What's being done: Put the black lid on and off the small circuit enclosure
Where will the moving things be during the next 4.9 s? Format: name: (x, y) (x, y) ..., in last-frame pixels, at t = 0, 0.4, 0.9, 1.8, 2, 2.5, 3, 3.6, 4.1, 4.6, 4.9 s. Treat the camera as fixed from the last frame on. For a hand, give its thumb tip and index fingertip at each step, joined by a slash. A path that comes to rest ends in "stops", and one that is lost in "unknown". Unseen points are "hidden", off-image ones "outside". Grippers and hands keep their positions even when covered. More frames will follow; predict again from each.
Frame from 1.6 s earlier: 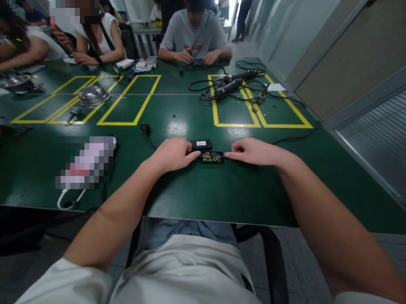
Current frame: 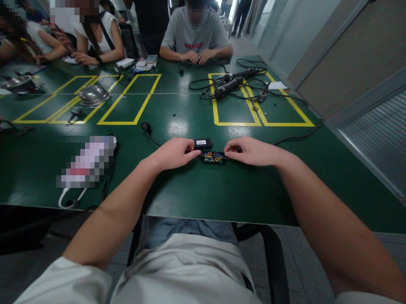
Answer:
black lid with white label: (202, 144) (202, 144) (202, 144) (202, 144) (202, 144) (202, 144) (202, 144) (202, 143) (215, 153) (212, 154) (212, 154)
left hand: (199, 153)/(189, 158) (200, 154)/(190, 158) (200, 154)/(194, 158) (201, 154)/(195, 158) (200, 155)/(195, 158) (193, 155)/(193, 157) (185, 152)/(195, 151) (196, 148)/(200, 142) (207, 161)/(215, 153) (205, 161)/(213, 145) (207, 162)/(213, 152)
right hand: (222, 157)/(224, 158) (221, 162)/(217, 158) (220, 160)/(215, 156) (221, 160)/(216, 156) (221, 160)/(215, 155) (225, 161)/(228, 157) (230, 163)/(232, 160) (230, 163)/(233, 159) (227, 162)/(229, 158) (220, 164)/(218, 153) (218, 163)/(219, 154)

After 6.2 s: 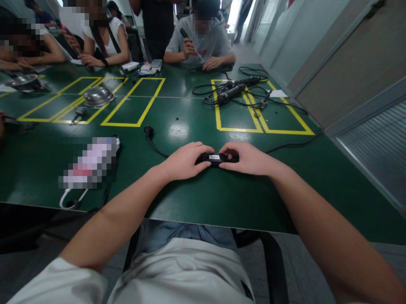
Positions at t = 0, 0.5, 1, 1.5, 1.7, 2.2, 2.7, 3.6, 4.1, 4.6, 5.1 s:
black lid with white label: (214, 157) (215, 156) (214, 152) (213, 151) (213, 150) (212, 151) (212, 148) stops
left hand: (209, 163)/(214, 155) (209, 160)/(214, 153) (206, 150)/(210, 147) (204, 148)/(208, 147) (202, 148)/(207, 146) (199, 149)/(207, 142) (199, 151)/(204, 146) (196, 155)/(197, 157) (194, 152)/(196, 152) (195, 158)/(196, 159) (195, 156)/(196, 158)
right hand: (219, 166)/(219, 160) (219, 162)/(217, 158) (217, 153)/(217, 160) (218, 149)/(224, 160) (218, 149)/(223, 160) (220, 148)/(215, 152) (222, 149)/(221, 150) (230, 162)/(231, 161) (230, 159)/(232, 158) (228, 163)/(230, 163) (228, 164)/(229, 164)

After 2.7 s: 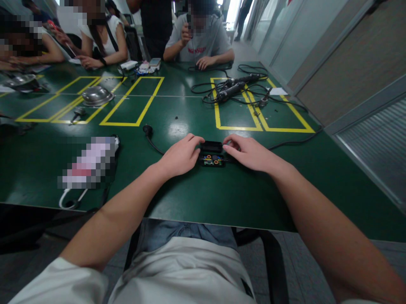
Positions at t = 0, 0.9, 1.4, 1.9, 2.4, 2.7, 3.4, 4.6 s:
left hand: (198, 150)/(204, 145) (196, 154)/(196, 156) (193, 151)/(196, 151) (194, 157)/(196, 158) (194, 155)/(195, 157) (192, 157)/(195, 158) (195, 146)/(200, 146) (201, 149)/(204, 151)
right hand: (221, 148)/(221, 149) (230, 160)/(231, 160) (230, 158)/(232, 157) (228, 162)/(230, 162) (227, 163)/(228, 163) (227, 161)/(225, 162) (220, 148)/(217, 153) (222, 144)/(224, 154)

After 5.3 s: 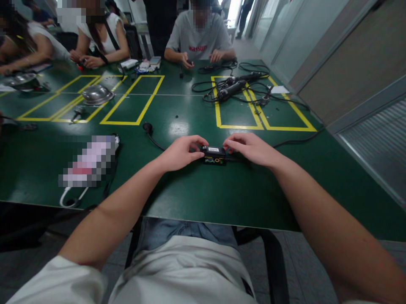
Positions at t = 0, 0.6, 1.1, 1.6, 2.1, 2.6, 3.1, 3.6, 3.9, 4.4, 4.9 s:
black lid with white label: (214, 150) (215, 156) (214, 156) (214, 156) (215, 156) (214, 155) (201, 144) stops
left hand: (202, 155)/(207, 148) (203, 162)/(212, 154) (206, 163)/(210, 156) (208, 163)/(210, 156) (208, 163)/(211, 155) (208, 162)/(214, 146) (194, 147)/(193, 146) (201, 152)/(190, 158) (201, 149)/(191, 156) (201, 153)/(192, 156) (199, 147)/(203, 143)
right hand: (222, 145)/(223, 150) (219, 154)/(220, 156) (220, 154)/(221, 155) (216, 159)/(217, 157) (217, 158)/(216, 156) (218, 158)/(216, 156) (223, 152)/(239, 161) (222, 155)/(241, 163) (223, 153)/(242, 159) (222, 156)/(241, 164) (223, 156)/(226, 163)

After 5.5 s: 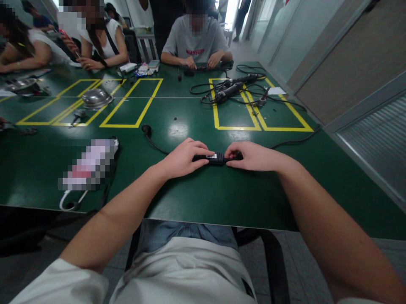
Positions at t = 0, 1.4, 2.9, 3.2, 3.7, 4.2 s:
black lid with white label: (214, 156) (198, 143) stops
left hand: (207, 162)/(214, 158) (197, 149)/(190, 158) (198, 152)/(188, 160) (199, 153)/(188, 160) (199, 154)/(191, 159) (196, 147)/(197, 139)
right hand: (226, 165)/(224, 163) (220, 160)/(239, 165) (220, 158)/(239, 163) (219, 160)/(228, 164) (221, 168)/(227, 164) (222, 169)/(226, 162)

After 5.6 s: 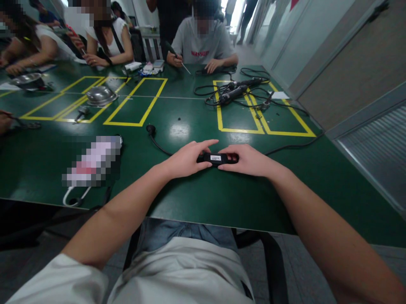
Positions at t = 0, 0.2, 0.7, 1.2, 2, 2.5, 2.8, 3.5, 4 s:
left hand: (209, 165)/(218, 143) (210, 167)/(216, 155) (210, 165)/(217, 155) (210, 166)/(217, 155) (209, 165)/(217, 156) (210, 165)/(217, 156) (209, 166)/(217, 156) (209, 166)/(217, 157) (209, 166)/(214, 154)

